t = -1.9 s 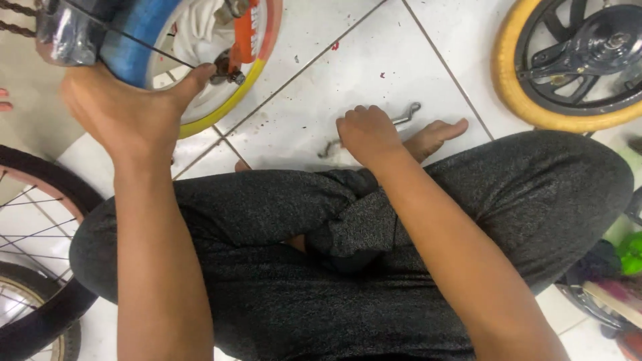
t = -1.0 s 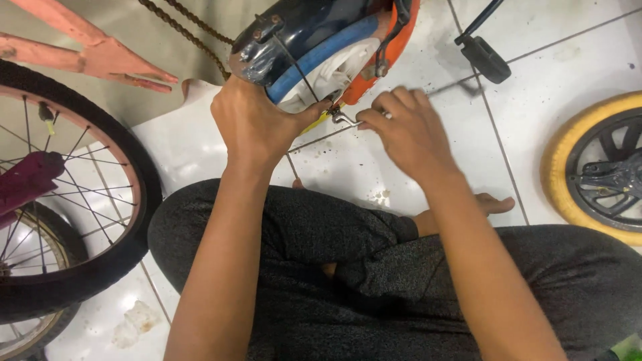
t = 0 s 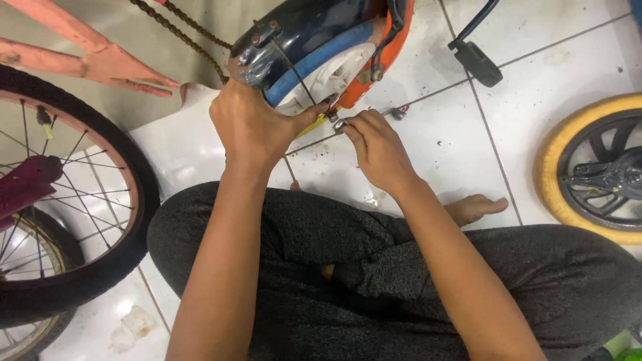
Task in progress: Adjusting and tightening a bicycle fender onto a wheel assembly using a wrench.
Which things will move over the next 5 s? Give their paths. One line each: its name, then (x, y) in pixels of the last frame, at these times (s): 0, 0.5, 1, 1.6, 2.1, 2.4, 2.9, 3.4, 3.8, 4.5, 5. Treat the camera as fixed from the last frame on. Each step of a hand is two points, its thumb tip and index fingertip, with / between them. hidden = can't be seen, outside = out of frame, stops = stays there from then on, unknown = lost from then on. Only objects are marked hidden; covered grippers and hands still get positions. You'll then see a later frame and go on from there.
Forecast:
silver offset ring wrench: (370, 119) (407, 117) (410, 122) (375, 118) (408, 119) (410, 116) (400, 101) (382, 111) (370, 123) (406, 106) (396, 102)
left hand: (322, 102)/(270, 79) (324, 103)/(261, 62) (324, 105)/(265, 66) (321, 104)/(265, 68) (323, 110)/(268, 76) (324, 108)/(269, 79) (323, 110)/(267, 83) (324, 109)/(268, 83) (322, 110)/(265, 76) (320, 107)/(263, 66) (319, 108)/(266, 69)
right hand: (347, 130)/(344, 128) (342, 135)/(348, 122) (341, 133)/(349, 128) (344, 130)/(342, 131) (346, 128)/(351, 120) (337, 130)/(343, 121) (333, 128)/(340, 120) (334, 126)/(339, 124) (345, 122)/(339, 136) (335, 132)/(345, 120) (342, 128)/(346, 122)

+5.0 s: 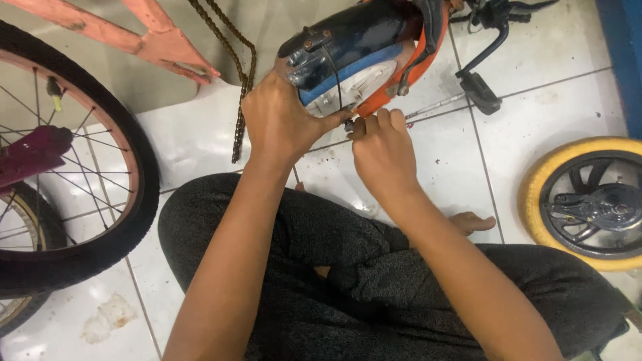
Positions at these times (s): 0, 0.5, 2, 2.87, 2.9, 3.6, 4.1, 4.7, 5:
silver offset ring wrench: (414, 114) (395, 127) (409, 121) (389, 142) (387, 141) (413, 124) (393, 126) stops
left hand: (345, 110)/(302, 67) (348, 109)/(299, 64) (353, 115)/(303, 78) (360, 105)/(317, 77) (361, 104)/(319, 81) (356, 107)/(317, 81) (356, 108)/(315, 88) (353, 112)/(307, 75) (356, 116)/(306, 72)
right hand: (360, 132)/(364, 127) (353, 132)/(350, 138) (358, 132)/(360, 127) (359, 145)/(360, 137) (358, 145)/(360, 136) (362, 139)/(371, 133) (357, 138)/(365, 132) (416, 128)/(386, 145) (417, 122)/(400, 121)

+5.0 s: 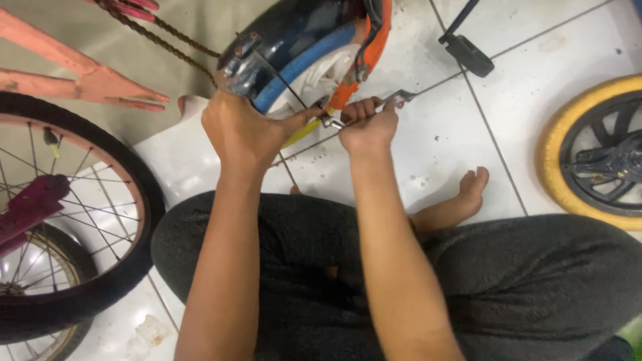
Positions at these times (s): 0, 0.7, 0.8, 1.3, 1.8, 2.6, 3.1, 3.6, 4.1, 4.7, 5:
silver offset ring wrench: (369, 110) (376, 114) (376, 117) (374, 113) (390, 88) (404, 93) (379, 122) (353, 126) (388, 134) (387, 149) (373, 149)
left hand: (317, 111)/(254, 79) (319, 105)/(258, 81) (316, 106)/(259, 76) (316, 108)/(253, 80) (311, 101)/(254, 74) (318, 106)/(262, 76) (316, 105)/(257, 71) (317, 110)/(256, 80) (315, 109)/(254, 77) (316, 103)/(260, 80) (316, 100)/(265, 86)
right hand: (399, 101)/(379, 103) (410, 108)/(384, 114) (406, 113)/(381, 113) (403, 108)/(380, 112) (416, 83)/(382, 101) (422, 97)/(384, 119) (370, 104)/(366, 127) (330, 113)/(324, 129) (403, 125)/(382, 129) (385, 146)/(375, 143) (378, 155)/(373, 169)

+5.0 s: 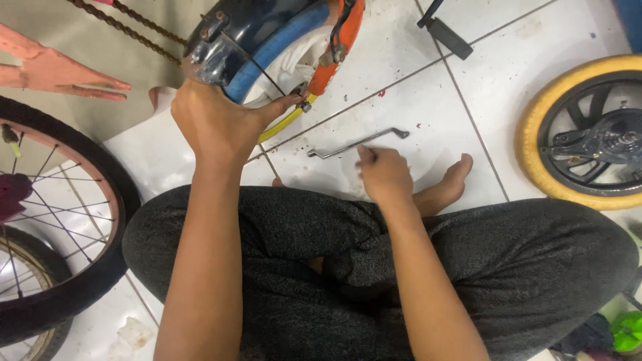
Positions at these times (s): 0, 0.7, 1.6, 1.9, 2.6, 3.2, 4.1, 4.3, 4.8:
silver offset ring wrench: (358, 143) (350, 135) (346, 114) (374, 82) (343, 129) (345, 121) (353, 114) (349, 112) (381, 107)
left hand: (295, 92)/(240, 77) (298, 92)/(241, 67) (294, 95)/(239, 82) (296, 95)/(234, 72) (299, 94)/(227, 65) (298, 95)/(232, 66) (299, 97)/(232, 70) (301, 97)/(233, 73) (301, 95)/(227, 65)
right hand: (364, 149)/(359, 163) (325, 136)/(323, 128) (319, 126)/(324, 122) (334, 113)/(326, 104) (327, 134)/(320, 122) (326, 127)/(321, 120) (326, 131)/(321, 123) (324, 128)/(320, 121) (333, 125)/(331, 113)

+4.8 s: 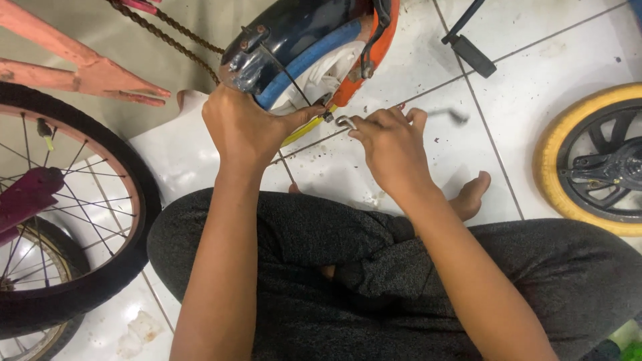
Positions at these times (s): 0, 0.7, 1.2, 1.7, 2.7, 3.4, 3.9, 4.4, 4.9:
silver offset ring wrench: (401, 118) (387, 164) stops
small metal axle nut: (328, 117) (331, 119) (332, 119) (327, 116) (331, 119) (343, 122) (343, 120) (338, 120) (331, 121)
left hand: (324, 104)/(256, 72) (322, 105)/(273, 84) (322, 102)/(272, 94) (323, 103)/(258, 71) (322, 102)/(265, 74) (320, 104)/(274, 82) (322, 100)/(277, 86) (320, 101)/(268, 76) (322, 99)/(269, 75)
right hand: (352, 133)/(351, 121) (343, 116)/(330, 133) (334, 126)/(339, 117) (333, 118)/(321, 130) (336, 126)/(340, 120) (346, 130)/(339, 121) (355, 125)/(344, 126) (343, 129)/(335, 120) (332, 132)/(335, 123)

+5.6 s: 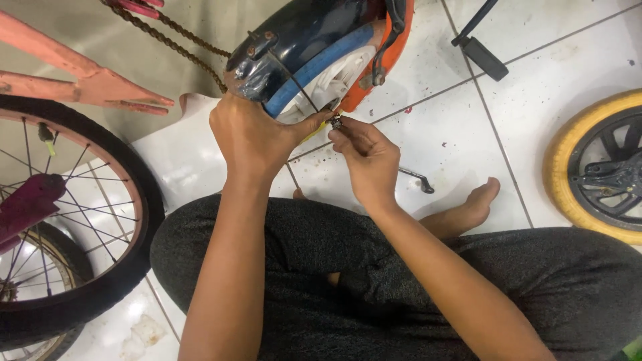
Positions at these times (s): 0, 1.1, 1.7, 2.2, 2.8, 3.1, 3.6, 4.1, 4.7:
left hand: (326, 108)/(271, 81) (320, 111)/(271, 88) (329, 109)/(265, 84) (324, 102)/(272, 85) (325, 104)/(273, 98) (325, 107)/(265, 83) (333, 104)/(267, 79) (330, 101)/(277, 100) (335, 99)/(276, 81)

